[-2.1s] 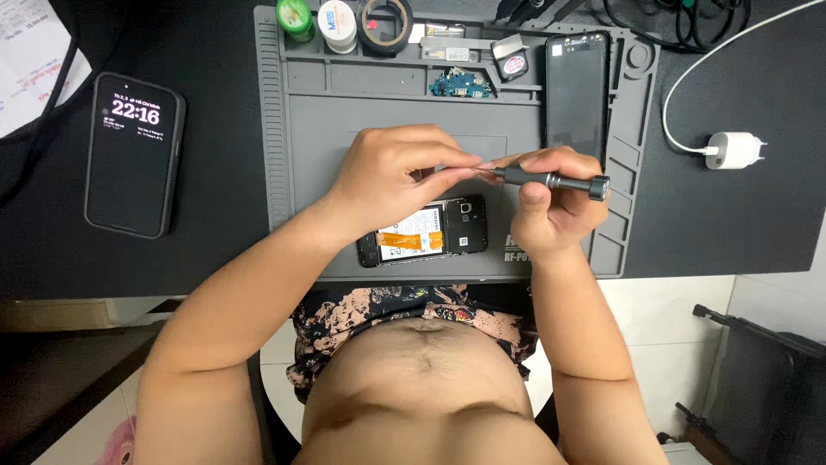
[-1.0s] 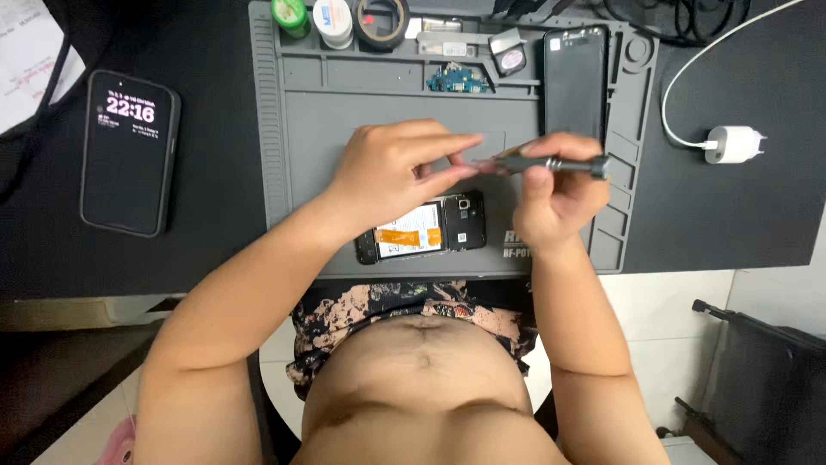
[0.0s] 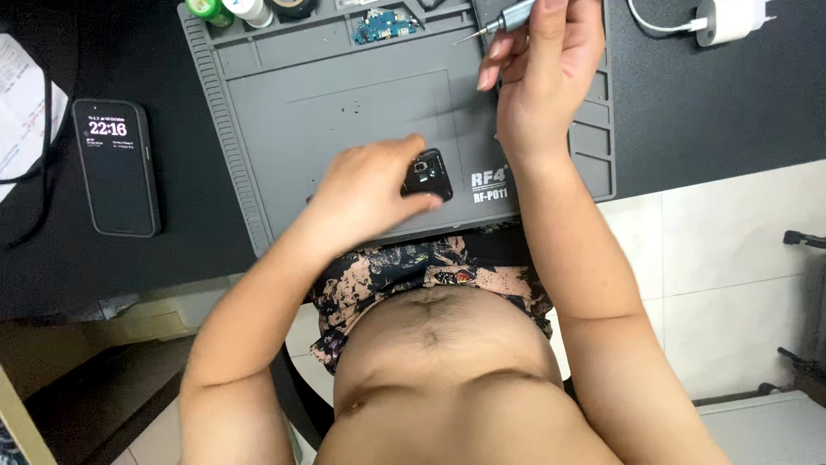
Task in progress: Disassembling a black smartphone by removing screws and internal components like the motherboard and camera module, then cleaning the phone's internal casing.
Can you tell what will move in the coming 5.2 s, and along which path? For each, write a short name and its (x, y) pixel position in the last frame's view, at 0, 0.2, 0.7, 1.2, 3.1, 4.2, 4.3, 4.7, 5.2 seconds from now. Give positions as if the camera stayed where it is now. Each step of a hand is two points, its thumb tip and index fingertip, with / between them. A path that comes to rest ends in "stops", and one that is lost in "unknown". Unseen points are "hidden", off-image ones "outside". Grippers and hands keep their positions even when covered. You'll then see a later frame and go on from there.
grey precision screwdriver: (532, 12) (544, 2) (537, 9) (511, 38) (421, 141) (429, 136) (440, 132) (477, 97) (467, 93)
opened black smartphone with orange flex cable: (390, 187) (361, 148) (349, 168) stops
left hand: (438, 205)/(409, 169) (384, 118)/(360, 87) (304, 171)/(311, 145) (308, 173)/(305, 149) unknown
right hand: outside/(534, 7) outside/(552, 3) (550, 1)/(527, 8) (511, 31)/(504, 39) (401, 147)/(402, 134) (412, 140)/(416, 132) (419, 137)/(422, 127) (464, 106)/(469, 92) (470, 96)/(473, 82)

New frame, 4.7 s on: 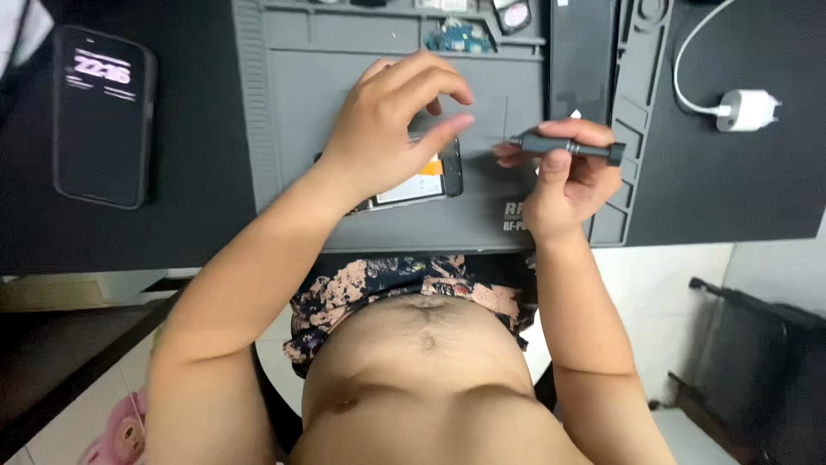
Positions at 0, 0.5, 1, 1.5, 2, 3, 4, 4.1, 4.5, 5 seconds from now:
grey precision screwdriver: (563, 146) (562, 142) (559, 107) (635, 103) (493, 73) (520, 47) (523, 64) (521, 67) stops
left hand: (467, 120)/(462, 105) (478, 139)/(474, 118) (380, 24)/(401, 21) (376, 28)/(379, 25) outside/(338, 14) (451, 103)/(434, 48) (453, 104)/(444, 87) stops
right hand: (556, 154)/(548, 135) (573, 149)/(564, 130) (550, 108)/(552, 89) (649, 105)/(628, 94) (471, 76)/(468, 62) (520, 41)/(500, 40) (526, 63)/(500, 57) (525, 67)/(501, 59) (527, 71)/(500, 63) (519, 77)/(496, 66)

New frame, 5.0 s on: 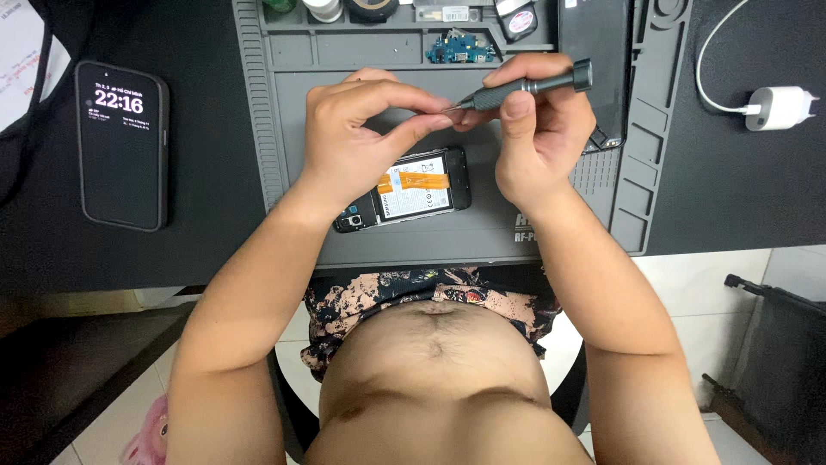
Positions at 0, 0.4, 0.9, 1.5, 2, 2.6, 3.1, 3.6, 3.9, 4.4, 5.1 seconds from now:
grey precision screwdriver: (520, 90) (518, 92) (511, 91) (518, 171) (506, 174) (506, 174) (504, 174) (503, 176) (494, 184) (467, 176) hidden
left hand: (450, 118)/(441, 109) (450, 118)/(441, 110) (453, 123)/(440, 106) (347, 106)/(384, 19) (351, 102)/(389, 25) (355, 102)/(393, 29) (357, 103)/(395, 28) (358, 102)/(395, 30) (359, 100)/(395, 28) (365, 117)/(404, 47) (392, 115)/(419, 65)
right hand: (517, 97)/(496, 82) (515, 100)/(496, 86) (508, 97)/(488, 83) (509, 173)/(508, 159) (493, 173)/(490, 166) (491, 173)/(490, 164) (490, 173)/(488, 165) (489, 175)/(487, 168) (473, 180)/(477, 173) (456, 179)/(496, 181) (475, 177)/(485, 178)

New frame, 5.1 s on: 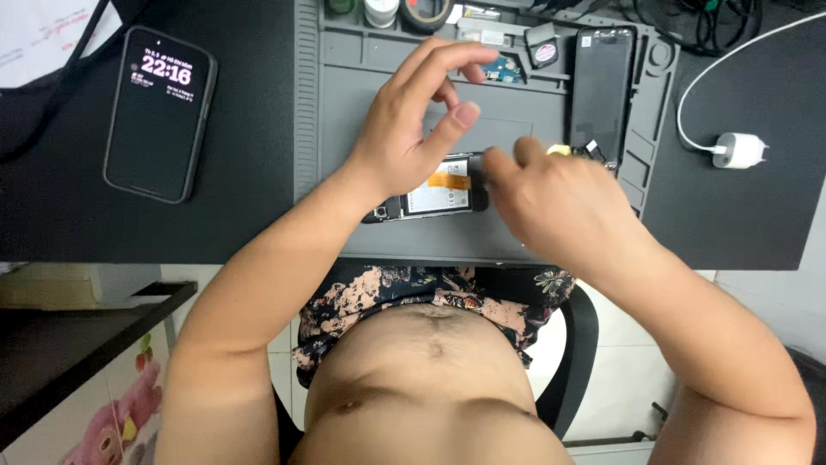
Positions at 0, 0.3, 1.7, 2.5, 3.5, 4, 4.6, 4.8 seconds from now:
grey precision screwdriver: hidden hidden (505, 115) (563, 108) (572, 116) stops
left hand: (472, 102)/(494, 64) (471, 102)/(494, 63) (465, 82)/(481, 53) (499, 131)/(494, 117) (494, 124)/(492, 120) (495, 126)/(494, 124) (495, 130)/(490, 127) (497, 133)/(493, 129)
right hand: (504, 178)/(514, 179) (482, 182)/(516, 178) (479, 120)/(482, 115) (570, 108)/(550, 102) (572, 122)/(556, 110) stops

